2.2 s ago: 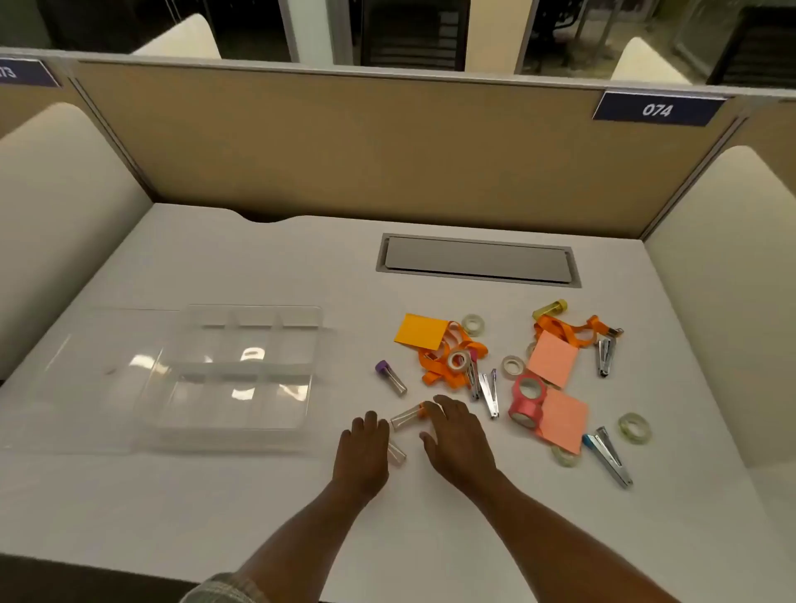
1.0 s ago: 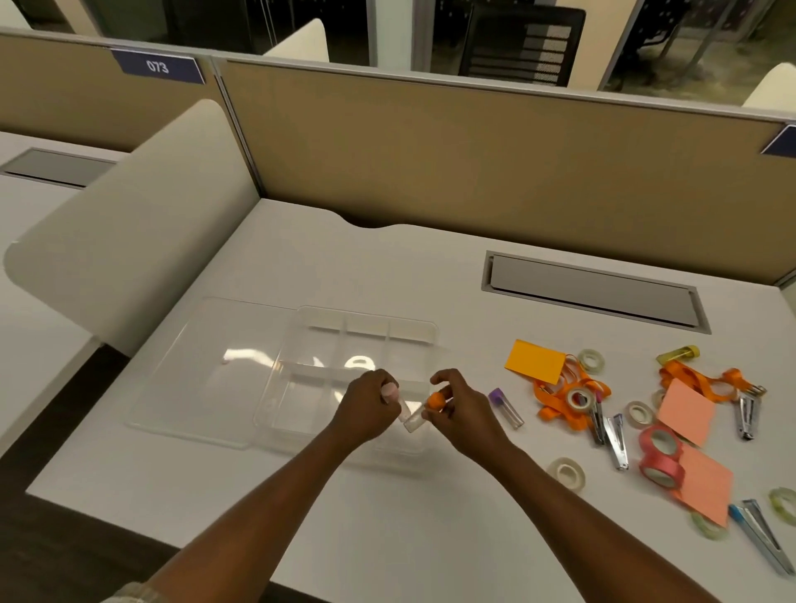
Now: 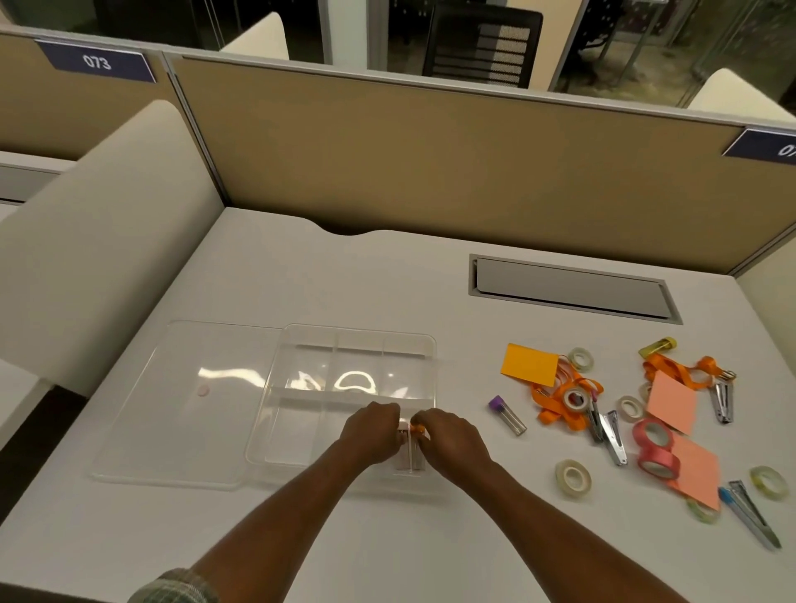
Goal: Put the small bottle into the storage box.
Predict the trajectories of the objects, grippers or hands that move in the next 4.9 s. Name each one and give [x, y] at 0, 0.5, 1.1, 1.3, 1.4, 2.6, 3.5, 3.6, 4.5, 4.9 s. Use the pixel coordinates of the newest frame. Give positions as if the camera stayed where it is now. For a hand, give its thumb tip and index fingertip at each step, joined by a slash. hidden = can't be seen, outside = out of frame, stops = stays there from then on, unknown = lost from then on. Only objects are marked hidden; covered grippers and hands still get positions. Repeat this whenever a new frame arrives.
small bottle with pink cap: [403, 430] [405, 437] [409, 446] stops
small bottle with orange cap: [417, 445] [436, 446] stops
small bottle with purple cap: [507, 415] [507, 415] [507, 415] [525, 434] [536, 429] hidden hidden hidden [532, 417] [430, 424]
small yellow bottle: [658, 347] [658, 347] [658, 347] [658, 347] [658, 347] [658, 347] [657, 335] [646, 335] [545, 395] [445, 434]
pink sticky note pad: [694, 470] [694, 470] [694, 470] [694, 470] [692, 461] [692, 431] [697, 444] stops
left hand: [406, 430]/[394, 422] [468, 413]/[454, 411] [509, 429]/[518, 410] [516, 435]/[519, 424] [529, 436]/[528, 426] [598, 429]/[596, 429] [609, 395]/[598, 406] [610, 395]/[599, 403] [545, 406]/[532, 418] [443, 407]/[441, 417]
right hand: [419, 429]/[415, 429] [481, 433]/[479, 429] [631, 474]/[624, 468] [677, 477]/[675, 465] [703, 479]/[709, 463] [736, 432]/[733, 424] [648, 341]/[647, 342] [647, 339]/[647, 336] [564, 411]/[550, 407] [450, 443]/[448, 431]

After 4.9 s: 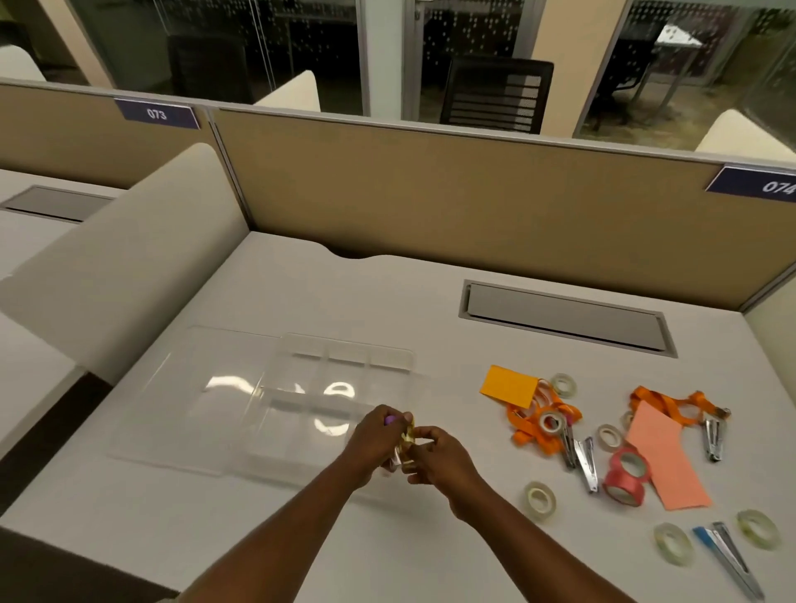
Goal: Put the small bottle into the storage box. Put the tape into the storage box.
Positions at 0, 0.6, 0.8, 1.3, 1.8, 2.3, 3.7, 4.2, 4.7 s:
small bottle with purple cap: [392, 429] [393, 428] [393, 427] [394, 427] [402, 431] [404, 431] [408, 438] stops
small yellow bottle: [407, 440] [380, 457] [388, 455] [401, 467] stops
clear tape roll: [540, 499] [540, 499] [540, 499] [540, 499] [540, 499] [540, 499] [540, 499] [530, 496] [541, 476]
clear tape roll: [539, 505] [539, 505] [539, 505] [539, 505] [539, 505] [539, 505] [539, 505] [530, 503] [538, 476]
clear compartment storage box: [331, 414] [331, 414] [331, 414] [331, 414] [331, 414] [331, 414] [342, 420] [348, 426] [350, 426]
left hand: [404, 413]/[403, 423] [393, 414]/[384, 426] [391, 413]/[381, 422] [387, 458]/[385, 446] [385, 440]/[389, 429] [386, 434]/[385, 426] [441, 444]/[435, 424] [434, 473]/[438, 448] [544, 445]/[560, 469]
right hand: [405, 446]/[407, 436] [374, 463]/[377, 440] [386, 471]/[392, 445] [402, 480]/[401, 465] [421, 487]/[415, 473] [420, 486]/[416, 471] [473, 491]/[479, 462] [533, 509]/[533, 470] [539, 480]/[545, 456]

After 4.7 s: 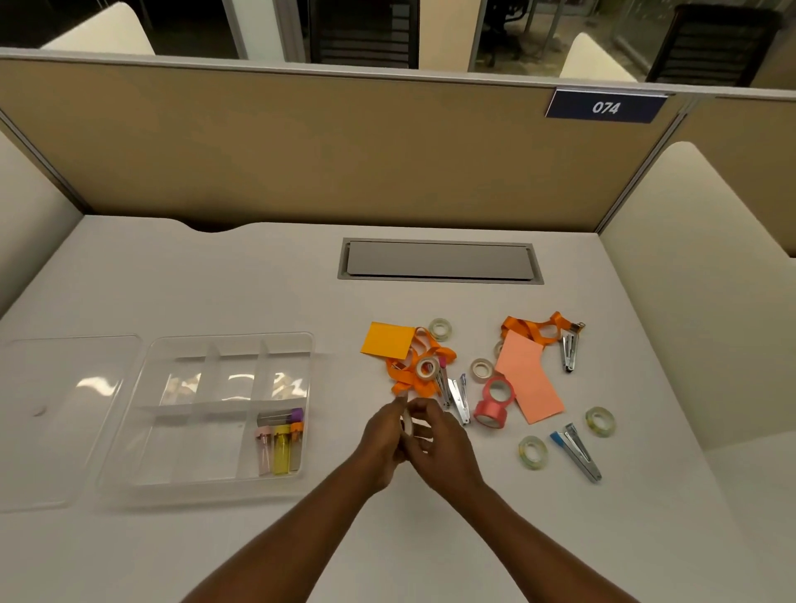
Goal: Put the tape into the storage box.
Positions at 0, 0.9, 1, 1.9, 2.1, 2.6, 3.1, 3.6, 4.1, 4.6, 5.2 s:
clear tape roll: [408, 423] [373, 409] [344, 397] [296, 373] [295, 376] [293, 385] stops
clear tape roll: [404, 424] [294, 411] [279, 398] [291, 374] [291, 378] [292, 389] stops
greenish clear tape roll: [532, 453] [532, 453] [532, 453] [532, 453] [532, 453] [532, 453] [538, 443] [544, 432] [550, 422] [545, 430] [537, 434]
left hand: [405, 394]/[424, 412] [279, 395]/[304, 400] [267, 382]/[291, 388] [289, 386]/[291, 364] [302, 376]/[299, 349] [411, 398]/[409, 369] [436, 392]/[443, 356] [434, 388]/[433, 350] [446, 360]/[434, 347] [484, 374]/[485, 366] [475, 371]/[474, 362]
right hand: [397, 430]/[406, 404] [373, 401]/[358, 399] [348, 386]/[329, 388] [288, 372]/[296, 355] [304, 372]/[310, 358] [438, 412]/[447, 400] [517, 448]/[533, 407] [515, 450]/[531, 404] [556, 406]/[545, 403] [547, 407]/[536, 408] [540, 413]/[527, 414]

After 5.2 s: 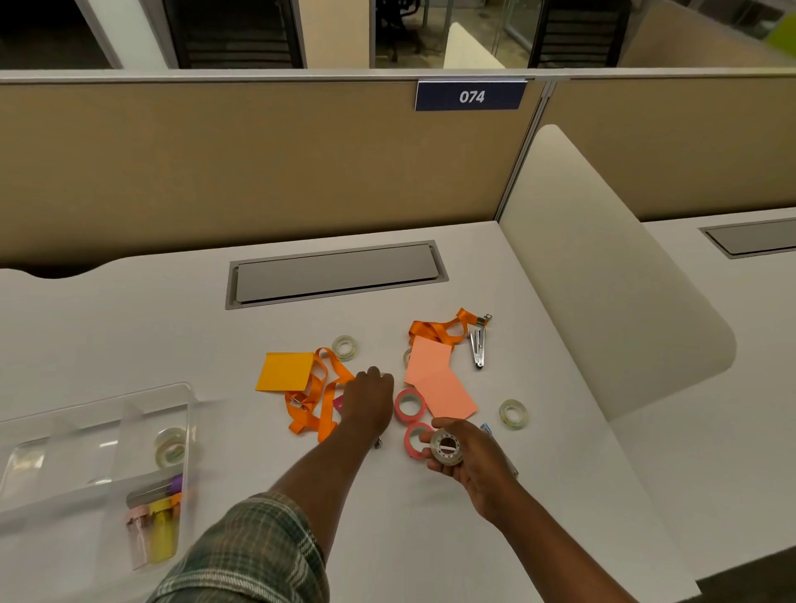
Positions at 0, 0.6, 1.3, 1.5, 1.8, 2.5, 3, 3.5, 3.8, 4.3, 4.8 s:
small whitish tape roll: hidden [326, 423] [130, 501] [123, 463] [134, 444] hidden hidden hidden hidden hidden hidden
whitish tape roll: [382, 394] [365, 410] [205, 480] [188, 479] [187, 473] [149, 429] hidden hidden hidden hidden hidden
greenish clear tape roll: [446, 446] [380, 444] [206, 503] [186, 501] [181, 494] [161, 453] hidden hidden hidden hidden hidden
left hand: [382, 388]/[382, 377] [359, 418]/[354, 427] [130, 480]/[151, 486] [123, 461]/[121, 448] [144, 452]/[137, 412] [137, 452]/[138, 416] [134, 456]/[136, 413] [186, 432]/[198, 387] [310, 416]/[317, 379] [425, 372]/[395, 369] [428, 378]/[410, 381]
right hand: [443, 426]/[433, 427] [369, 404]/[362, 415] [175, 461]/[185, 479] [158, 461]/[170, 472] [153, 459]/[174, 467] [154, 428]/[158, 436] [133, 445]/[130, 413] [191, 434]/[198, 399] [319, 418]/[327, 393] [484, 408]/[500, 380] [511, 416]/[512, 390]

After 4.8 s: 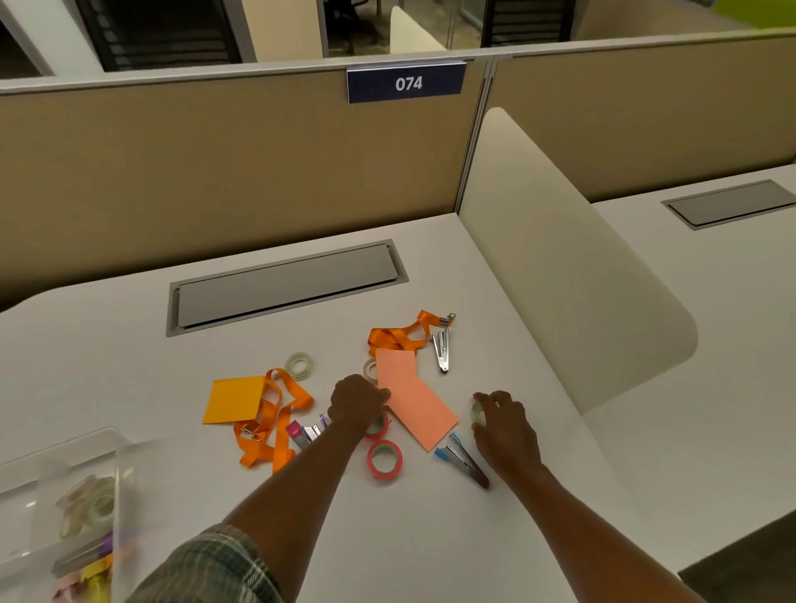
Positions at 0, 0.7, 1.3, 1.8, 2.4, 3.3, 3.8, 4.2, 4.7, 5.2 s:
greenish clear tape roll: [479, 412] hidden hidden [419, 374] [439, 376] [374, 414] [214, 481] [146, 480] [130, 456] [135, 451]
cream tape roll: [372, 369] [372, 369] [372, 369] [372, 369] [368, 370] [277, 416] [80, 516] [21, 530] [54, 508] hidden
cream tape roll: hidden [381, 393] [381, 393] [393, 375] [407, 367] [357, 384] [187, 465] [118, 493] [110, 456] [113, 453]
pink sticky note pad: [396, 370] [323, 444] [317, 487] stops
pink sticky note pad: [427, 418] [416, 419] [409, 428] [410, 424] [404, 416] stops
left hand: [389, 390]/[371, 395] [298, 447]/[296, 446] [302, 419]/[293, 422] [353, 397]/[356, 377] [366, 407]/[366, 392] [269, 426]/[269, 398] [35, 523]/[68, 490] outside [34, 535]/[24, 489] [68, 519]/[62, 472]
right hand: [479, 422]/[480, 393] [416, 364]/[411, 371] [394, 374]/[397, 371] [397, 370]/[406, 372] [415, 367]/[419, 363] [353, 391]/[350, 396] [164, 467]/[165, 470] [85, 506]/[97, 505] [75, 469]/[91, 466] [83, 474]/[92, 452]

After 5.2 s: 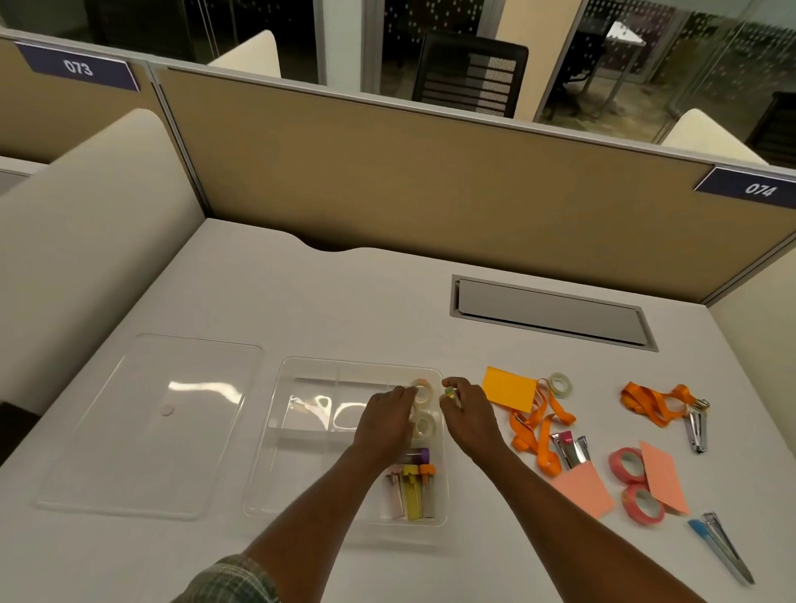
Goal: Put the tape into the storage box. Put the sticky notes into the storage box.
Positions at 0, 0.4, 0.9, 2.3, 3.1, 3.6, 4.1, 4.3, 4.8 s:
greenish clear tape roll: [451, 395] [422, 406] stops
pale clear tape roll: [560, 384] [560, 384] [560, 384] [573, 383] [428, 416] stops
pink sticky note pad: [582, 491] [582, 491] [582, 491] [582, 491] [582, 491] [582, 491] [579, 496] [577, 497] [599, 481]
left hand: [415, 424]/[417, 388] [416, 426]/[412, 392] [424, 435]/[411, 395] [510, 483]/[502, 431] unknown
right hand: [445, 398]/[444, 384] [417, 416]/[420, 386] [429, 421]/[437, 383] [573, 389]/[576, 385] [433, 425]/[426, 412] [530, 440]/[528, 429] [610, 487]/[610, 477] [606, 492]/[605, 475] [646, 474]/[646, 460]

